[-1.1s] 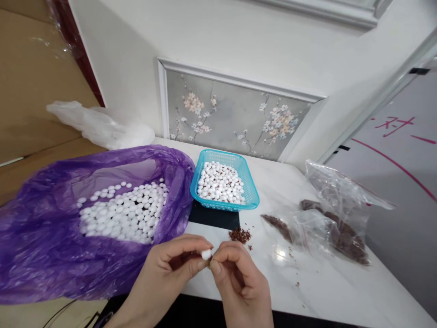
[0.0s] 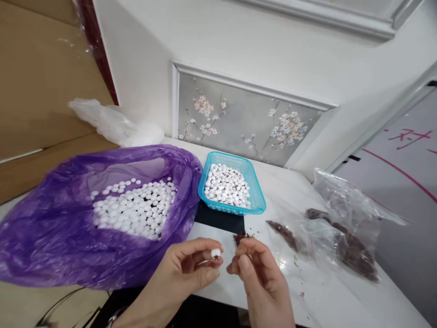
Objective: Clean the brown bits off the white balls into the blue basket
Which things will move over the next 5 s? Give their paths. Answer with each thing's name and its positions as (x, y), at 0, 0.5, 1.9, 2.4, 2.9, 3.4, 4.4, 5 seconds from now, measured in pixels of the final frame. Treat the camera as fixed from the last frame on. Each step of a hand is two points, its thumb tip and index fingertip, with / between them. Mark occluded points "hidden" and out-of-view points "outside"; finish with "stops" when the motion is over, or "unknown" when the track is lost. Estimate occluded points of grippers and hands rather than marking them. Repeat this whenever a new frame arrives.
small white ball: hidden hidden hidden (177, 218) (214, 241) (217, 247) (220, 241) (219, 257)
left hand: (215, 269)/(214, 250) (214, 250)/(214, 245) (155, 215)/(164, 221) (171, 217)/(175, 213) (209, 233)/(212, 246) (213, 240)/(213, 252) (215, 234)/(217, 241) (217, 261)/(219, 256)
right hand: (238, 254)/(237, 244) (264, 251)/(263, 247) (244, 256)/(243, 256) (234, 262)/(237, 261) (217, 261)/(217, 263) (215, 258)/(216, 262) (233, 245)/(233, 243) (212, 264)/(209, 268)

